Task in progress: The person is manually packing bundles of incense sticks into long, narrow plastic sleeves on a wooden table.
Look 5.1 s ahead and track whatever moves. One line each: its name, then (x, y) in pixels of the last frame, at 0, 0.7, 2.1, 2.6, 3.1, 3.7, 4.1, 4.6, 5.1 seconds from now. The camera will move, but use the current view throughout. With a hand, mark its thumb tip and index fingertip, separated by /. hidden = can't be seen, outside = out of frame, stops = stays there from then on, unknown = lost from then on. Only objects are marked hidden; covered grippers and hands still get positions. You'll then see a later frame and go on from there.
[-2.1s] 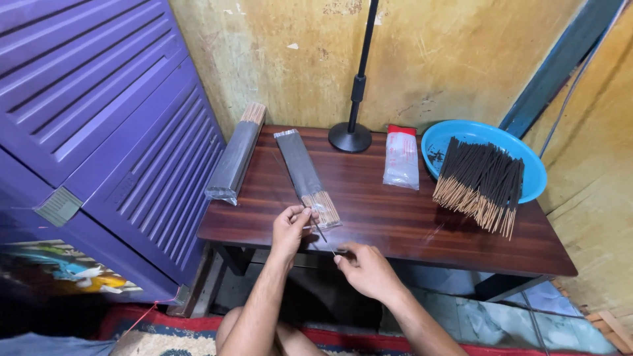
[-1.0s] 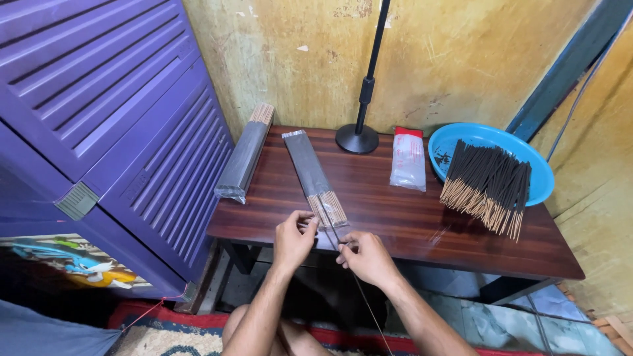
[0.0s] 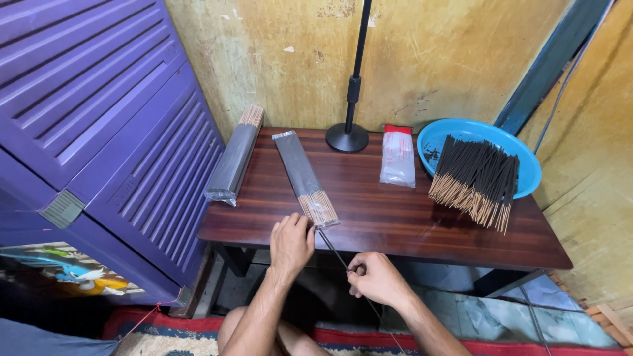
single black incense stick: (358, 284) (346, 281) (334, 254) (328, 249) (326, 241) (321, 233) (318, 229) (315, 224) (313, 218)
left hand: (311, 229)/(307, 226) (314, 224)/(306, 224) (290, 201)/(286, 182) (292, 199)/(288, 182) (292, 199)/(295, 187) (291, 204)/(298, 187) (292, 202)/(300, 188) (292, 203)/(300, 188) (291, 193)/(290, 179)
right hand: (356, 276)/(350, 281) (338, 258)/(332, 261) (324, 247)/(323, 235) (322, 243)/(322, 233) (319, 235)/(320, 229) (319, 235)/(319, 226) (324, 242)/(325, 235) (325, 243)/(325, 246) (326, 244)/(325, 245)

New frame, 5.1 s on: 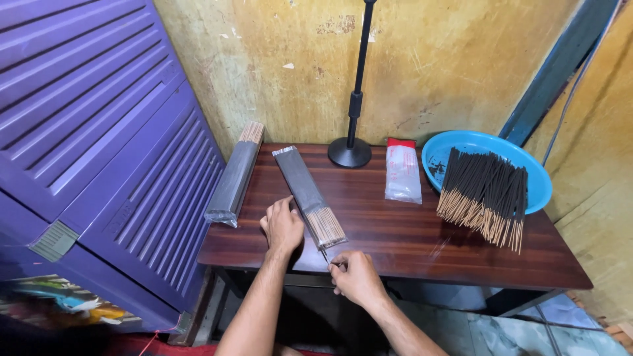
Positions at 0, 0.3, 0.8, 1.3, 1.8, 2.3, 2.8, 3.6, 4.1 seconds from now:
single black incense stick: (316, 241) (315, 237) (311, 230) (308, 224) hidden hidden hidden hidden hidden
left hand: (294, 214)/(291, 200) (301, 217)/(299, 198) (305, 216)/(304, 201) stops
right hand: (331, 268)/(330, 270) (330, 265)/(327, 267) (327, 263)/(328, 261) (322, 253)/(325, 250) (324, 252)/(324, 248) (327, 257)/(329, 245) (319, 248)/(335, 221) (322, 249)/(331, 224) (321, 249)/(331, 225)

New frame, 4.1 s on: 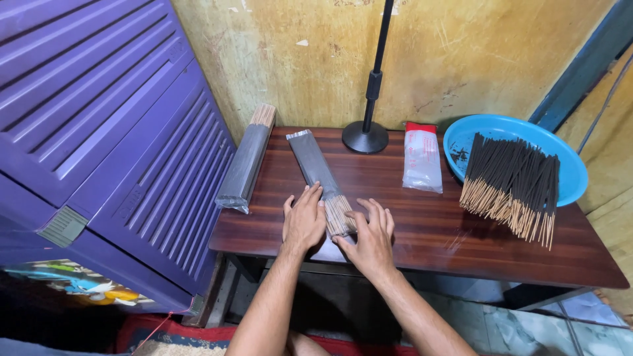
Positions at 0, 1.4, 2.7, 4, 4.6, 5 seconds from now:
right hand: (336, 239)/(348, 215) (341, 238)/(339, 234) (340, 239)/(343, 229) (349, 235)/(348, 229) (356, 236)/(356, 223) (354, 237)/(355, 227)

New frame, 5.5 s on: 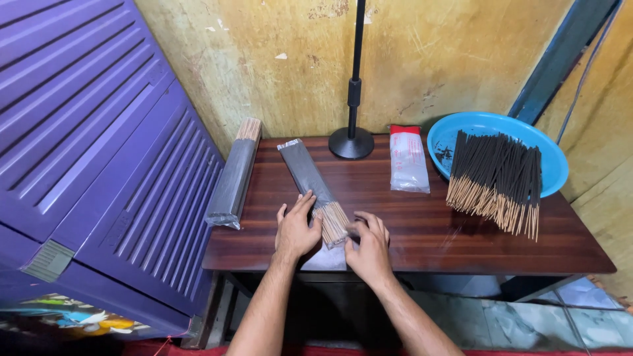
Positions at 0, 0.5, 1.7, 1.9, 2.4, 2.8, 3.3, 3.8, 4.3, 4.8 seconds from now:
flat plastic sleeve of incense sticks: (313, 191) (325, 198) stops
single black incense stick: hidden hidden (456, 168) (454, 168) (456, 166) (455, 168) (386, 175) (302, 232) (337, 267) (374, 309)
left hand: (320, 217)/(315, 198) (335, 218)/(332, 200) (434, 196)/(424, 202) (432, 196)/(422, 202) (434, 192)/(428, 194) (432, 199)/(430, 204) (368, 251)/(368, 259) (305, 236)/(308, 227) (300, 230)/(303, 225) (325, 239)/(318, 224)
right hand: (347, 241)/(347, 232) (401, 231)/(397, 235) (450, 227)/(444, 248) (447, 228)/(443, 250) (446, 231)/(441, 250) (444, 229)/(438, 246) (385, 234)/(380, 228) (358, 286)/(350, 290) (349, 281)/(344, 277) (351, 277)/(348, 269)

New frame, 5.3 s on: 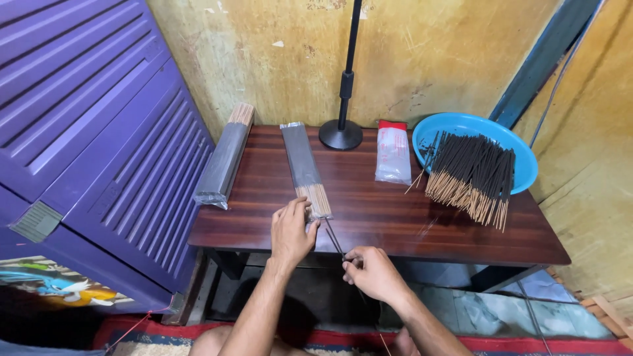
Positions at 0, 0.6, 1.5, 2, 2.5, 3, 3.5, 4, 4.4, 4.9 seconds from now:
single black incense stick: (356, 283) (342, 277) (337, 269) (333, 255) (325, 251) (319, 239) (319, 236) (320, 235) (318, 224) (319, 225)
left hand: (314, 223)/(307, 203) (313, 217)/(312, 214) (295, 204)/(295, 200) (295, 196)/(296, 176) (299, 194)/(301, 180) (300, 196)/(303, 180) (302, 198)/(304, 184) (304, 199)/(306, 187) (306, 199)/(307, 188) (310, 198)/(309, 184)
right hand: (348, 266)/(344, 265) (337, 262)/(332, 267) (327, 249)/(327, 243) (321, 234)/(322, 228) (318, 240)/(321, 234) (315, 232)/(318, 226) (318, 236)/(321, 232) (322, 244)/(325, 239) (320, 235)/(323, 229) (325, 245)/(328, 242)

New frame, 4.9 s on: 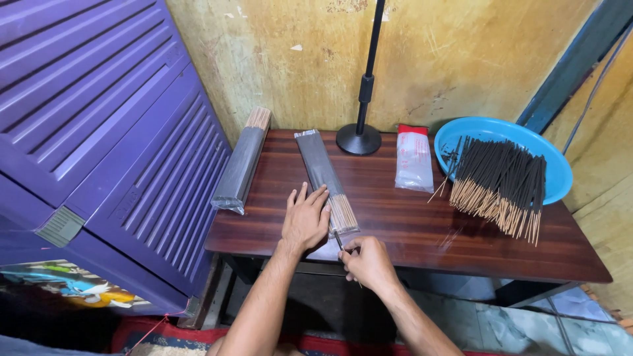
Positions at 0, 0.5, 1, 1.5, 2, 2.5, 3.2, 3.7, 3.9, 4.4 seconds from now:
single black incense stick: (337, 235) (335, 232) (335, 228) (333, 227) (333, 222) hidden hidden hidden hidden hidden
right hand: (343, 256)/(346, 253) (340, 251)/(343, 246) (344, 252)/(345, 248) (346, 256)/(348, 255) (346, 252)/(346, 249) (343, 249)/(345, 245) (342, 249)/(345, 246) (346, 247)/(351, 242) stops

